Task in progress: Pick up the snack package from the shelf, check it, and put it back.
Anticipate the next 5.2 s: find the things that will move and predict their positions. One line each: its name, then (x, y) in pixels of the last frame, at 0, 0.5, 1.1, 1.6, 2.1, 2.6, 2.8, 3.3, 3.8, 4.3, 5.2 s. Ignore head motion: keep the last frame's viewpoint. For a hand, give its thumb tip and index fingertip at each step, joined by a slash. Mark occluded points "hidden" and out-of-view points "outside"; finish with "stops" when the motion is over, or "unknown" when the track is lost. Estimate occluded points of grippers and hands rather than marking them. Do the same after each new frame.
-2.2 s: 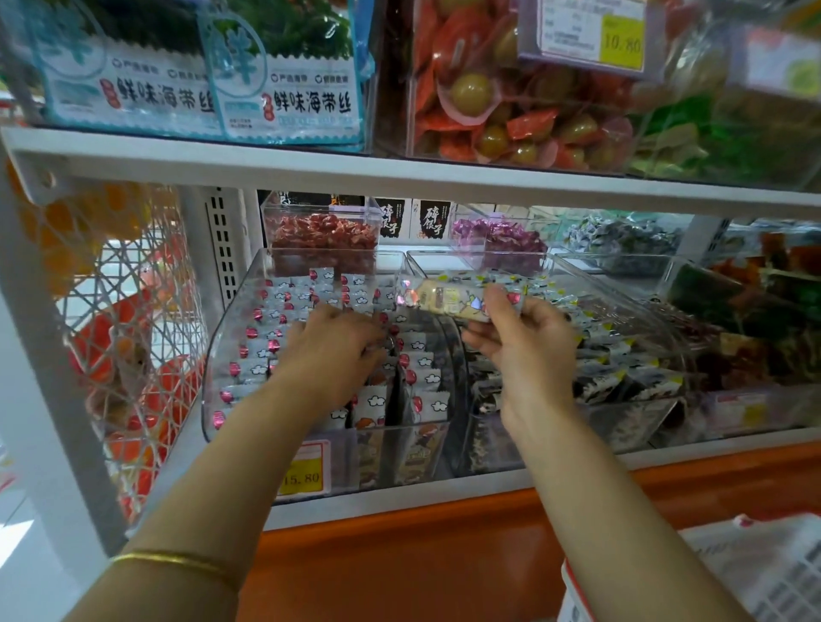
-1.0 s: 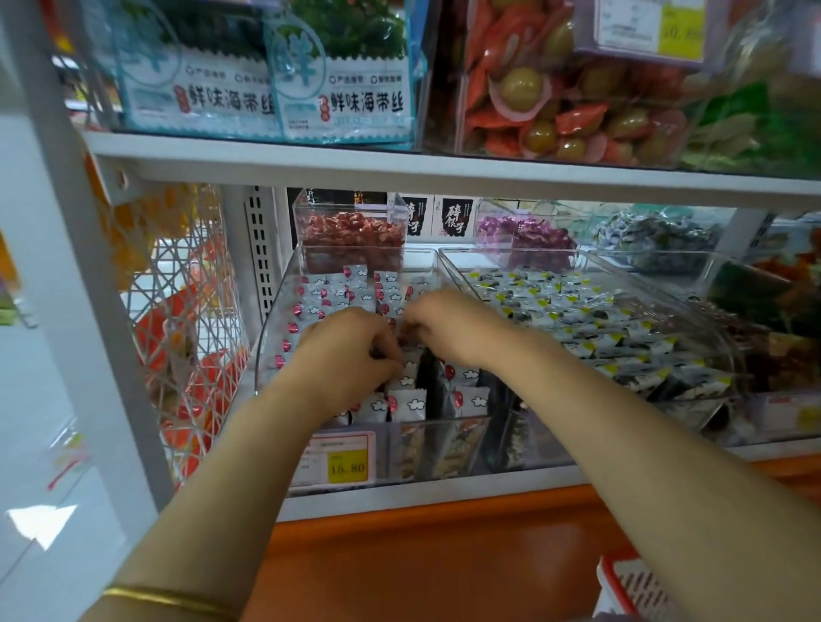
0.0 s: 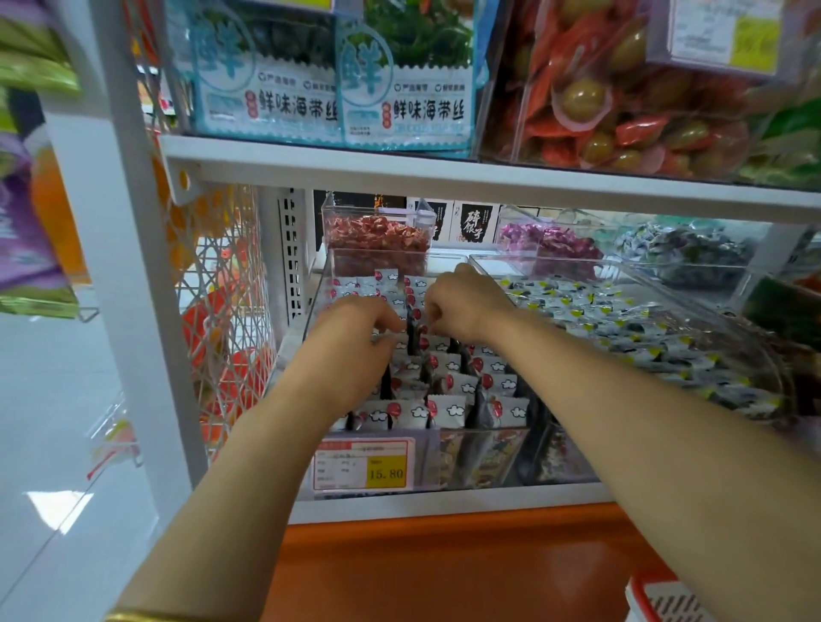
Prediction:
small cartoon snack packet: hidden (428, 323) (472, 329) (456, 325) (479, 318) (465, 328) (468, 328) (472, 336) (510, 301) (523, 292) (426, 322)
left hand: (390, 326)/(400, 313) (391, 328)/(400, 309) (408, 309)/(411, 296) (380, 295)/(396, 324) (415, 327)/(423, 317) (408, 316)/(417, 320) (410, 319)/(424, 320) (411, 333)/(415, 320) (398, 288)/(410, 276) (465, 354)/(450, 357) (444, 362)/(437, 366)
right hand: (433, 315)/(436, 319) (443, 313)/(446, 316) (538, 305)/(536, 314) (509, 347)/(507, 323) (544, 329)/(547, 309) (513, 328)/(508, 310) (523, 323)/(515, 307) (531, 325)/(522, 322) (561, 280)/(548, 286) (559, 275)/(556, 276) (427, 322)/(414, 302)

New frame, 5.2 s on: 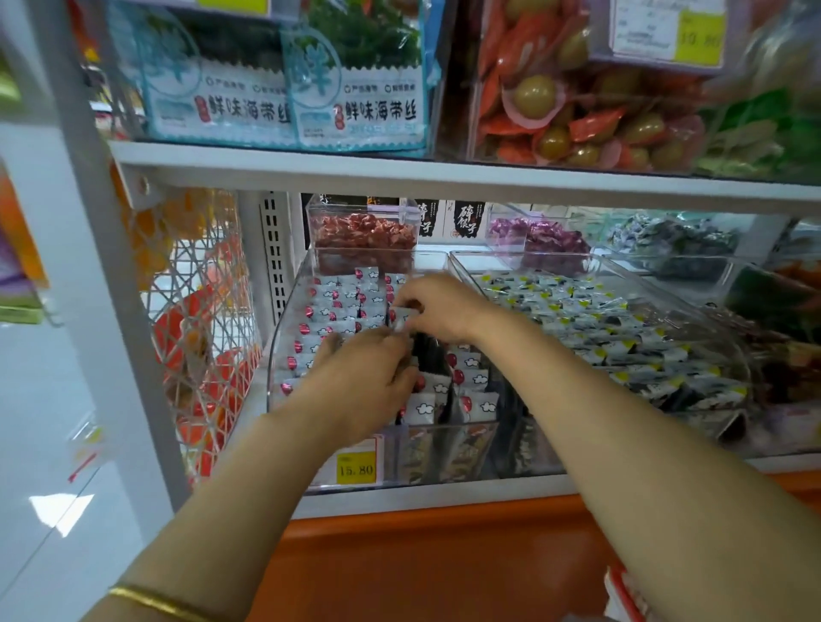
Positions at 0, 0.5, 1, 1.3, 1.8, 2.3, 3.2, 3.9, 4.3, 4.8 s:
small cartoon snack packet: hidden hidden hidden (409, 293) (460, 335) (445, 320) (460, 333) (437, 325) (449, 337) (518, 296)
left hand: (416, 359)/(411, 362) (438, 362)/(413, 390) (432, 361)/(434, 355) (377, 321)/(388, 314) (393, 315)/(410, 311) (384, 316)/(390, 309) (408, 327)/(426, 306) (378, 321)/(374, 324) (380, 320)/(394, 335) (419, 313)/(415, 321)
right hand: (403, 320)/(391, 299) (423, 301)/(396, 307) (412, 303)/(406, 308) (441, 263)/(441, 271) (521, 316)/(515, 322) (502, 336)/(498, 328) (507, 331)/(506, 336) (492, 334)/(485, 327) (487, 317)/(479, 321) (552, 288)/(551, 297)

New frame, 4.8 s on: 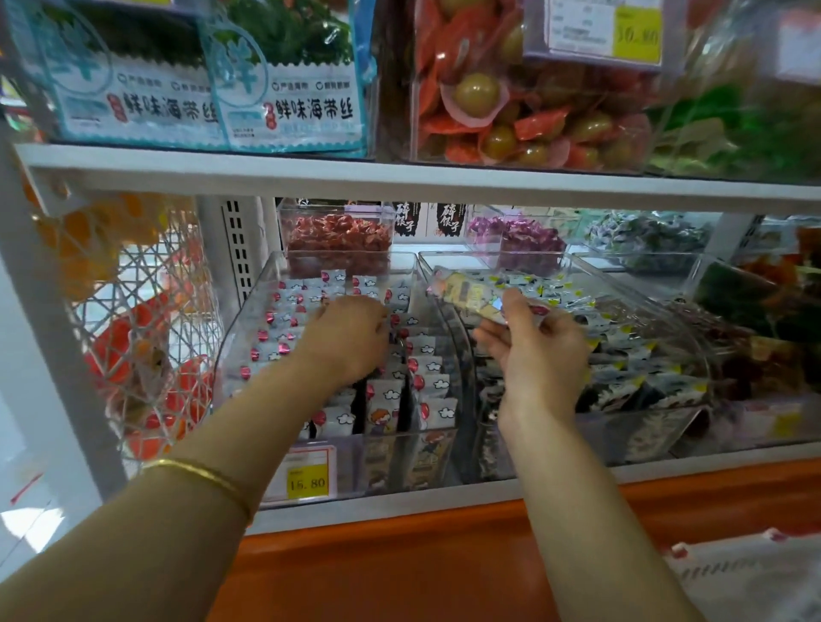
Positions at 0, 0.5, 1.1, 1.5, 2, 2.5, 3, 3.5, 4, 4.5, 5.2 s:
small cartoon snack packet: (477, 299) (466, 300) (373, 304) (364, 307) (361, 325) hidden hidden hidden hidden hidden hidden
small cartoon snack packet: hidden hidden hidden hidden hidden hidden (356, 299) (398, 332) (387, 331) (413, 322) (405, 330)
left hand: (380, 317)/(378, 326) (399, 345)/(378, 330) (387, 363)/(382, 351) (362, 357)/(365, 327) (357, 353)/(360, 324) (346, 337)/(347, 314) (327, 322)/(329, 287) (329, 332)/(344, 331) (310, 318)/(317, 341) (338, 330)/(346, 328) (350, 327)/(344, 322)
right hand: (510, 290)/(511, 299) (497, 290)/(495, 300) (353, 306)/(357, 286) (358, 276)/(359, 282) (352, 306)/(352, 312) (372, 287)/(358, 290) (375, 283)/(373, 289) (457, 307)/(455, 312) (455, 345)/(459, 324) (480, 335)/(485, 313) (465, 333)/(469, 335)

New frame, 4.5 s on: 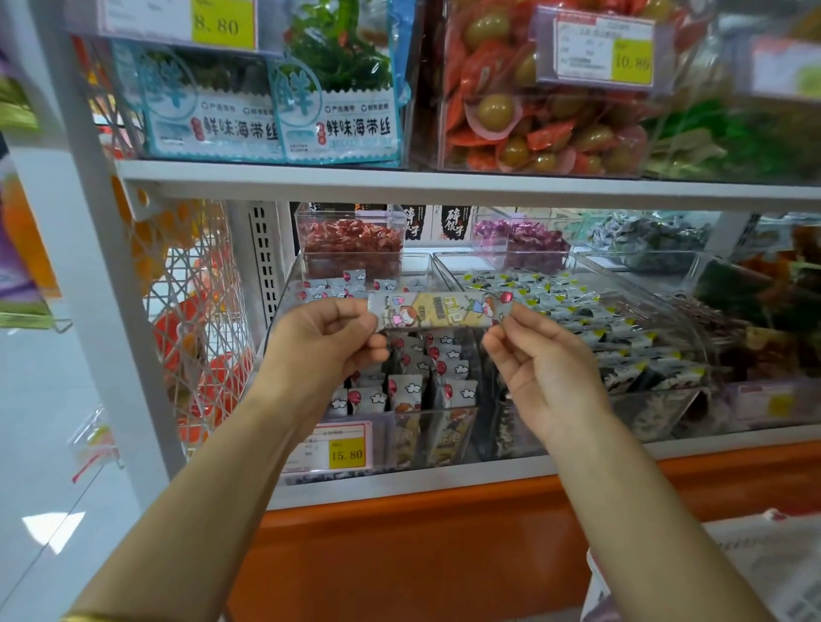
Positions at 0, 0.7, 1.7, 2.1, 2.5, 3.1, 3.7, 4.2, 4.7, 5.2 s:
small cartoon snack packet: (439, 310) (432, 318) (428, 324) (433, 320) (468, 297) (473, 284) (408, 281) (381, 303) hidden hidden
small cartoon snack packet: hidden hidden hidden hidden hidden hidden hidden hidden (384, 294) (434, 319)
left hand: (372, 318)/(380, 316) (383, 315)/(377, 312) (364, 315)/(383, 320) (368, 313)/(376, 321) (351, 298)/(364, 308) (415, 324)/(393, 306) (405, 337)/(389, 344) (406, 324)/(405, 318) (385, 326)/(385, 326) (364, 311)/(361, 289)
right hand: (498, 322)/(503, 302) (485, 320)/(489, 321) (478, 323)/(484, 313) (493, 310)/(488, 317) (501, 289)/(503, 297) (503, 276)/(507, 283) (407, 259)/(414, 238) (387, 288)/(371, 294) (391, 274)/(389, 280) (478, 280)/(479, 288)

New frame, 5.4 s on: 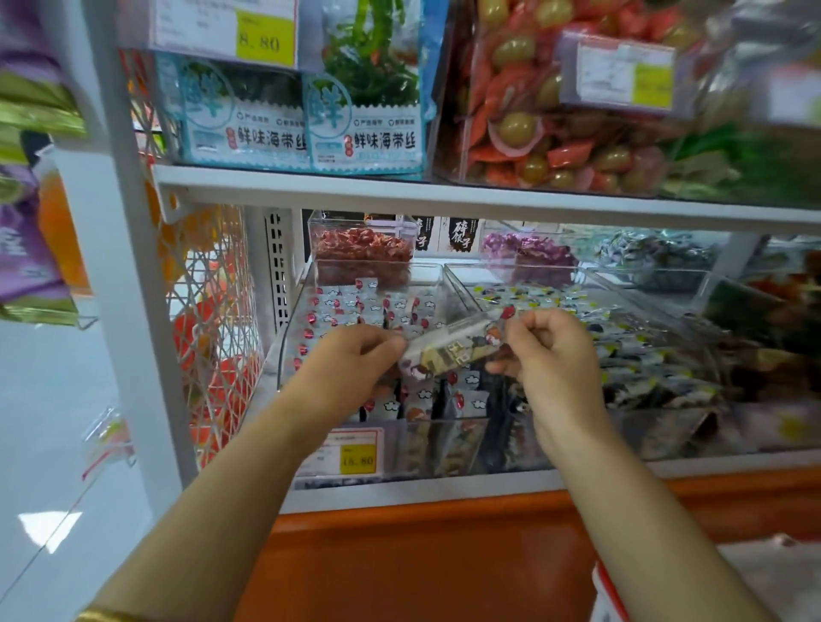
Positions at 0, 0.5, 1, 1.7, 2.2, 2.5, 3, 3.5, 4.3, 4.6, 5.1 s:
small cartoon snack packet: (455, 346) (451, 325) (450, 318) (450, 339) (454, 333) (433, 334) (478, 315) (455, 275) (401, 286) (396, 297) hidden
left hand: (399, 332)/(415, 336) (395, 317)/(406, 326) (392, 323)/(397, 302) (405, 330)/(404, 309) (395, 328)/(408, 316) (378, 316)/(393, 330) (389, 299)/(397, 303) (394, 305)/(390, 320) (390, 314)/(390, 317) (392, 315)/(380, 320) (381, 314)/(370, 325)
right hand: (509, 320)/(505, 327) (504, 325)/(492, 321) (496, 345)/(504, 331) (490, 337)/(494, 343) (505, 336)/(501, 339) (482, 351)/(481, 336) (509, 293)/(505, 297) (460, 286)/(464, 268) (395, 289)/(395, 269) (413, 269)/(402, 267) (400, 284)/(400, 282)

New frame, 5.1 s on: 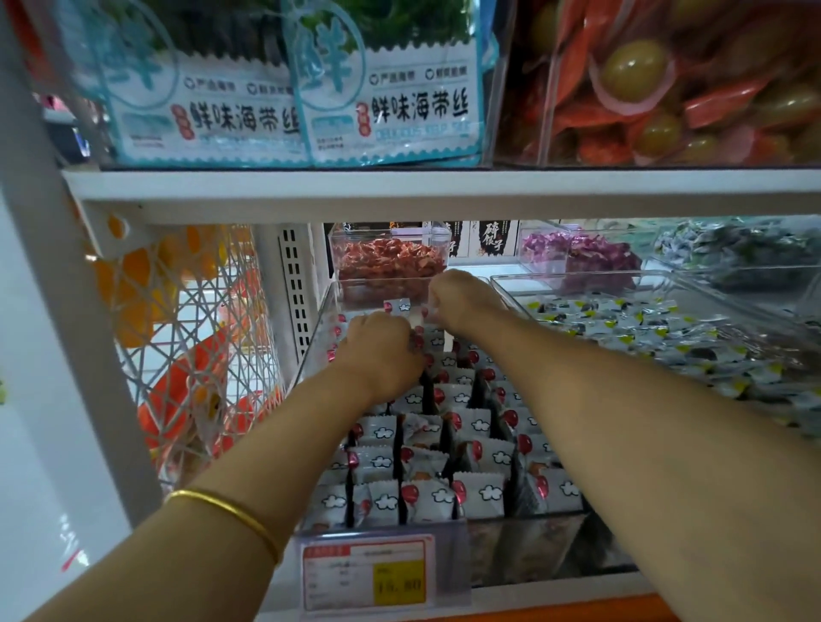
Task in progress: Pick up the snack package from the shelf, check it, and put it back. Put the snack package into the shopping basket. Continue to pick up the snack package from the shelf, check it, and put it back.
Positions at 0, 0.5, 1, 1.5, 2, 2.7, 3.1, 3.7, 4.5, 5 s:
small cartoon snack packet: (434, 327) hidden hidden hidden hidden hidden hidden outside hidden hidden
left hand: (417, 348)/(403, 365) (440, 369)/(413, 298) (475, 449)/(459, 394) (486, 395)/(497, 371) (440, 358)/(519, 356) (435, 356)/(502, 366) outside outside outside (456, 437)/(467, 402)
right hand: (436, 305)/(436, 302) (523, 302)/(534, 315) (544, 368)/(542, 371) (504, 408)/(498, 389) (444, 422)/(445, 373) (521, 421)/(530, 392) outside outside outside (571, 415)/(548, 412)

